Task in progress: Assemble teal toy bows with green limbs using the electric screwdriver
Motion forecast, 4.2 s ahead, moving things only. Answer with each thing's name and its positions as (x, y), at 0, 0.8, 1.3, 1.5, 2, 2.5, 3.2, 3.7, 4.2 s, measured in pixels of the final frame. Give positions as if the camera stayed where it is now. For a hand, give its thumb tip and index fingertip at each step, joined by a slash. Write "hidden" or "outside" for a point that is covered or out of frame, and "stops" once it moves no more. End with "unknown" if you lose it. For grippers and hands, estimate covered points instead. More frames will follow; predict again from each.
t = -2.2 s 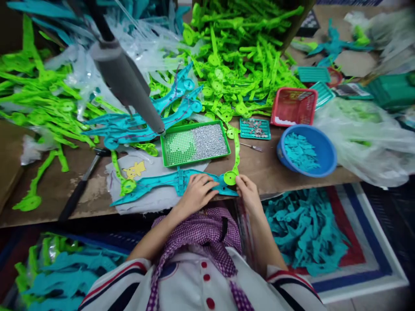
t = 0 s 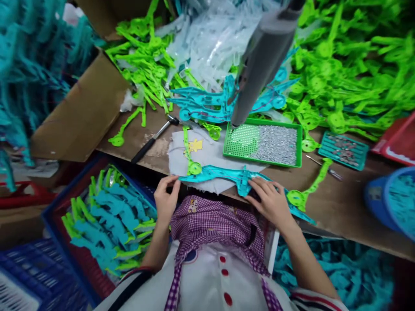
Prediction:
teal toy bow with green limbs: (243, 181) (241, 189) (230, 186) stops
left hand: (179, 181)/(179, 177) (180, 160)/(180, 162) (186, 158)/(185, 154) (190, 147)/(195, 143) (191, 149)/(198, 145) (191, 149)/(197, 146) stops
right hand: (247, 195)/(247, 181) (183, 190)/(168, 174) (190, 160)/(194, 162) (192, 146)/(197, 149) (194, 147)/(197, 150) (195, 146)/(197, 149) (195, 147)/(197, 149) (190, 156)/(190, 157) (201, 156)/(202, 157)

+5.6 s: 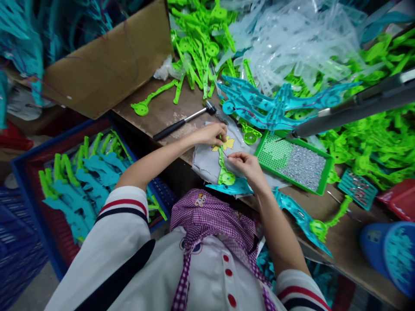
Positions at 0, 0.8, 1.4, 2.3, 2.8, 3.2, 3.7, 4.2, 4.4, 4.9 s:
teal toy bow with green limbs: (278, 199) (278, 199) (278, 199) (278, 199) (278, 199) (278, 199) (278, 199) (288, 206) (292, 206) (297, 209)
left hand: (221, 145)/(225, 144) (222, 145)/(225, 144) (221, 146)/(224, 144) (221, 167)/(222, 167) (224, 169)/(221, 170) (224, 170)/(220, 170) (224, 178)/(228, 176) (230, 186)/(238, 184) stops
right hand: (229, 158)/(228, 159) (221, 162)/(228, 164) (226, 171)/(226, 173) (229, 176)/(229, 175) (235, 182)/(230, 178) (241, 192)/(233, 184) (242, 191)/(235, 182) (245, 187)/(242, 186) (249, 185)/(246, 185) (257, 185)/(257, 189)

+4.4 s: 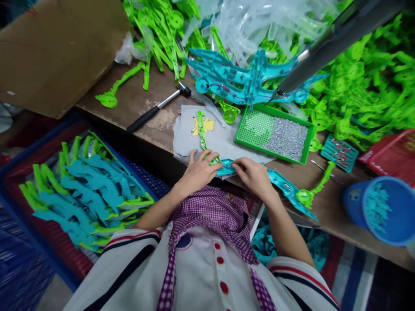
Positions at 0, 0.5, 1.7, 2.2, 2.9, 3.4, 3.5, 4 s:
teal toy bow with green limbs: (270, 176) (275, 179) (276, 181) (253, 171) (265, 178) stops
clear plastic blade piece: (212, 107) (212, 107) (212, 107) (211, 105) (173, 80) (190, 57) (172, 86) (180, 153)
left hand: (215, 170)/(223, 168) (216, 170)/(224, 168) (216, 169)/(224, 168) (223, 116)/(229, 116) (184, 77)/(181, 75) (201, 95)/(194, 79) (185, 112)/(180, 98) (181, 156)/(174, 145)
right hand: (233, 165)/(231, 166) (242, 164)/(243, 168) (247, 167)/(247, 171) (248, 165)/(248, 167) (245, 162)/(243, 160) (204, 118)/(201, 104) (209, 126)/(206, 110) (214, 157)/(213, 150)

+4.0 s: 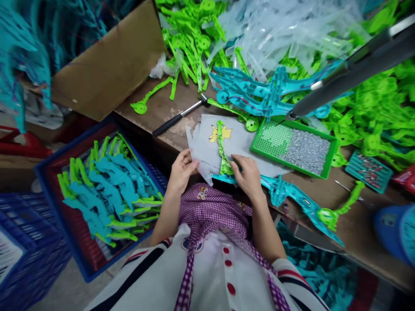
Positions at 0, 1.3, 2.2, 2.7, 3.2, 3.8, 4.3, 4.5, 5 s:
clear plastic blade piece: (197, 157) (219, 149) (224, 148) (219, 148) stops
green limb cover: hidden hidden hidden hidden hidden (173, 92) (164, 88) (166, 89) (204, 173)
left hand: (200, 160)/(193, 149) (220, 151)/(219, 131) (221, 146)/(220, 137) (177, 119)/(176, 112) (163, 101)/(155, 89) (173, 104)/(167, 102) (169, 123)/(160, 122) (169, 126)/(160, 127) (185, 170)/(183, 170)
right hand: (230, 163)/(229, 157) (228, 164)/(225, 156) (229, 165)/(224, 155) (254, 153)/(250, 144) (230, 170)/(225, 164) (232, 188)/(224, 184) (224, 184)/(218, 182) (226, 185)/(220, 183) (234, 175)/(227, 170)

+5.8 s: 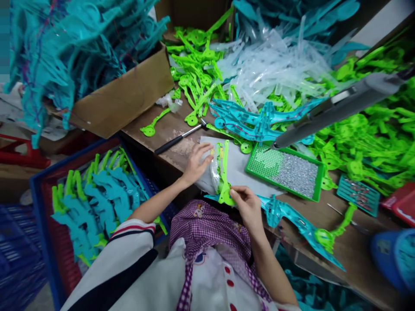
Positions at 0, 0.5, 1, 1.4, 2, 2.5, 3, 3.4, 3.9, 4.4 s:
gray electric screwdriver: (337, 107) (337, 107) (337, 107) (337, 107) (337, 107) (337, 107) (337, 115) (307, 128) (320, 127) (244, 105)
left hand: (214, 156)/(215, 145) (218, 161)/(222, 154) (218, 158)/(222, 151) (218, 159)/(222, 156) (220, 165)/(223, 159) stops
right hand: (231, 190)/(231, 189) (225, 182)/(224, 183) (225, 178)/(225, 178) (225, 185)/(223, 179) (231, 200)/(225, 192) (243, 185)/(239, 175) (306, 115)/(297, 119) (293, 127)/(277, 130) (312, 128)/(288, 125) (230, 109)/(224, 119)

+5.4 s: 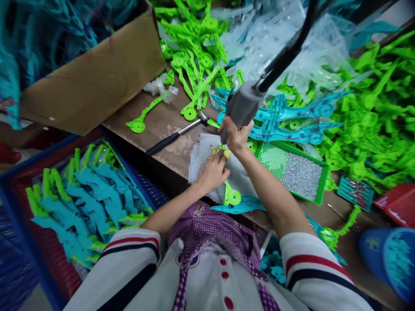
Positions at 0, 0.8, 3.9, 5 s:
teal toy bow with green limbs: (265, 207) (277, 213) hidden (250, 189)
green limb cover: (227, 184) (224, 174) hidden (199, 154)
gray electric screwdriver: (241, 109) (327, 142) (278, 187) (363, 89)
left hand: (223, 167)/(226, 160) (225, 199)/(215, 180) unknown
right hand: (222, 115)/(217, 123) (318, 142)/(297, 139) (263, 212)/(249, 192) (263, 212)/(269, 199)

